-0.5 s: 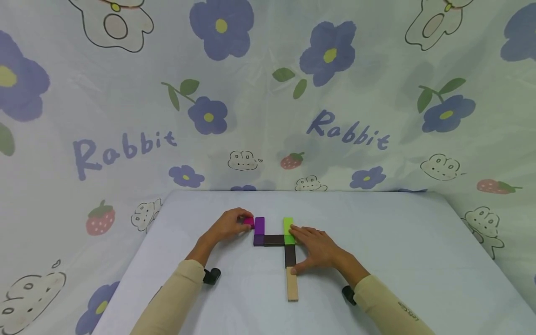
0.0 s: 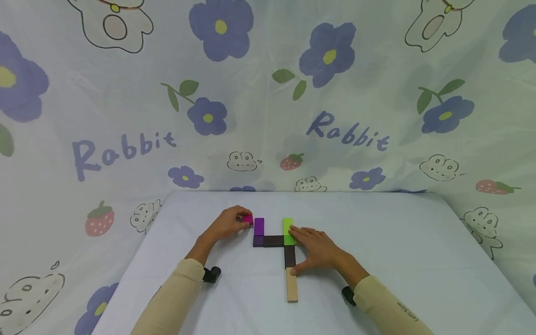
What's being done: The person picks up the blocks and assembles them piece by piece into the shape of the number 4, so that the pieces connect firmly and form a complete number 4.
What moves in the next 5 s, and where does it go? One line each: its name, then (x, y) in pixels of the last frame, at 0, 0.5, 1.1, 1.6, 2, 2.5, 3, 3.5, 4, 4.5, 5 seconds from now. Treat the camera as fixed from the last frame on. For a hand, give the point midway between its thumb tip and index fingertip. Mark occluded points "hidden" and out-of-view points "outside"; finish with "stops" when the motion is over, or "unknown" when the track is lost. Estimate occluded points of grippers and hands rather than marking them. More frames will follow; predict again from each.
small magenta block: (248, 219) (250, 213) (255, 211) (257, 210) (259, 211) stops
left hand: (240, 221) (242, 216) (247, 214) (250, 212) (251, 213) (252, 215) (252, 215) (252, 215) (253, 216) (252, 216) (254, 226)

